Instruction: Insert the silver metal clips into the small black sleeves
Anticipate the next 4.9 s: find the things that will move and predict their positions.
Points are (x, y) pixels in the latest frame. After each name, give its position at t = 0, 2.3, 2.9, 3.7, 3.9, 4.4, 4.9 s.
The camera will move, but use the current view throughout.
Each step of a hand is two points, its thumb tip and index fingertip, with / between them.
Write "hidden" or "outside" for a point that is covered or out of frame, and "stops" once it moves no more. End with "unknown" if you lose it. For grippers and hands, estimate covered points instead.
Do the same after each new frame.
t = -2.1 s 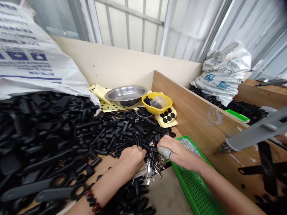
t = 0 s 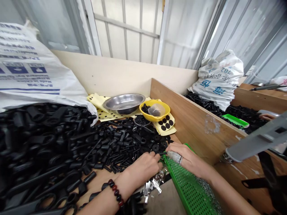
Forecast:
green perforated plastic tray: (191, 185) (188, 189) (188, 186) (194, 205) stops
small black sleeve: hidden hidden hidden hidden (96, 173) (103, 186) (108, 204)
bunch of silver metal clips: (155, 179) (153, 176) (152, 177) (137, 185) stops
left hand: (156, 167)/(158, 170) (147, 175)/(154, 181) (150, 170)/(152, 174) (93, 175)/(101, 173) (95, 169)/(102, 161) (101, 187)/(106, 175) (104, 203)/(111, 195)
right hand: (174, 156)/(169, 160) (167, 156)/(169, 163) (167, 156)/(169, 164) (145, 170)/(145, 178) (132, 176)/(132, 183) (123, 191)/(125, 195) (123, 210)/(121, 213)

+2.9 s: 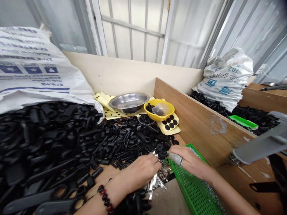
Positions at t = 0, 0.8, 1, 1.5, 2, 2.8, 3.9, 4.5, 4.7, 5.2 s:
green perforated plastic tray: (194, 184) (200, 198) stops
small black sleeve: hidden hidden (104, 167) (111, 180) (116, 197) (117, 203) (113, 210) (113, 209) (113, 212) (115, 212)
bunch of silver metal clips: (158, 173) (144, 179) stops
left hand: (154, 168)/(156, 172) (100, 169)/(107, 168) (102, 164)/(109, 157) (110, 180)/(113, 170) (112, 195)/(119, 189) (115, 198)/(121, 196) (113, 207)/(116, 205) (112, 211)/(116, 204) outside/(116, 206) (112, 212)/(117, 206)
right hand: (172, 155)/(174, 163) (150, 167)/(150, 174) (138, 172)/(138, 179) (129, 186)/(132, 189) (129, 204)/(128, 206) (129, 212)/(132, 211) (127, 214)/(127, 214) outside (125, 208)/outside outside

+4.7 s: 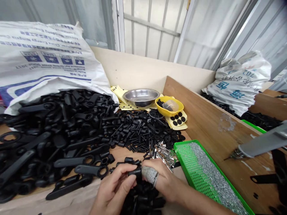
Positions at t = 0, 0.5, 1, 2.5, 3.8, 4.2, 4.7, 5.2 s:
small black sleeve: hidden hidden hidden hidden (126, 156) (134, 164) (136, 168) (138, 171)
left hand: (135, 177)/(137, 171) (135, 173)/(137, 172) (135, 179)/(139, 172) (138, 155)/(140, 159) (125, 159)/(130, 154) (133, 166)/(139, 159) (136, 171)/(140, 165) (138, 175)/(142, 167)
right hand: (144, 173)/(148, 183) (145, 181)/(144, 184) (144, 173)/(147, 183) (157, 156)/(156, 158) (147, 155)/(135, 151) (148, 166)/(133, 158) (150, 173)/(143, 168) (152, 169)/(145, 176)

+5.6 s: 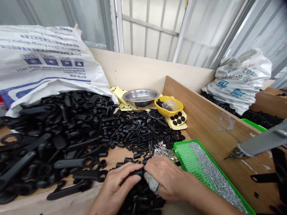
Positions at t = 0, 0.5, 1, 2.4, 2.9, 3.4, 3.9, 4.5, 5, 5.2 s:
small black sleeve: hidden hidden hidden hidden hidden hidden (134, 158) (137, 168) (137, 172) (139, 174)
left hand: (138, 175)/(144, 169) (138, 176)/(144, 170) (136, 179)/(142, 170) (150, 167)/(154, 167) (144, 165)/(148, 167) (104, 162)/(109, 162) (135, 160)/(136, 149) (140, 171)/(144, 161) (138, 176)/(145, 165) (138, 178)/(145, 168)
right hand: (153, 183)/(148, 179) (150, 178)/(145, 183) (147, 174)/(145, 183) (169, 157)/(162, 157) (156, 155)/(154, 155) (158, 150)/(154, 151) (143, 149)/(146, 148) (150, 168)/(146, 169) (153, 176)/(142, 172) (150, 175)/(141, 178)

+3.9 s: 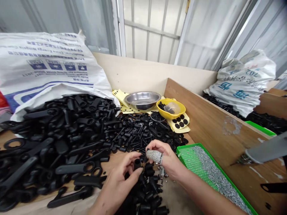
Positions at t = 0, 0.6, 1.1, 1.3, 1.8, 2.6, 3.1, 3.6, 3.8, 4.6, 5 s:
small black sleeve: (137, 164) (140, 175) (141, 179) (142, 182) (141, 185) (138, 179) hidden hidden hidden hidden hidden
left hand: (138, 166)/(138, 155) (143, 178)/(147, 167) (141, 184)/(148, 173) (141, 186)/(149, 175) (141, 188)/(149, 182) (139, 181)/(145, 174) (121, 163)/(127, 162) (110, 161)/(117, 159) (114, 160)/(121, 157) (119, 152)/(127, 149) (121, 152)/(126, 151)
right hand: (147, 155)/(149, 154) (153, 175)/(149, 176) (156, 183)/(145, 179) (154, 183)/(144, 186) (152, 195)/(147, 191) (149, 183)/(143, 184) (142, 156)/(139, 157) (130, 157)/(129, 156) (131, 156)/(131, 153) (140, 144)/(138, 148) (143, 152)/(142, 153)

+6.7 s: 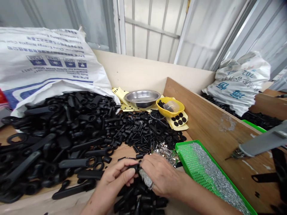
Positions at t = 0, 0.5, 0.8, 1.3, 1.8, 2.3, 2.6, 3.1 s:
small black sleeve: (134, 168) (141, 184) (142, 190) (141, 198) outside outside (146, 212) (151, 203)
left hand: (136, 169)/(138, 164) (142, 186)/(148, 179) (142, 194)/(149, 186) (142, 202)/(146, 196) outside outside/(152, 211) outside/(154, 210) (152, 211)/(160, 204)
right hand: (146, 176)/(143, 175) (156, 188)/(149, 192) (157, 194)/(155, 202) (155, 208)/(151, 206) outside outside outside (166, 208)/(160, 210)

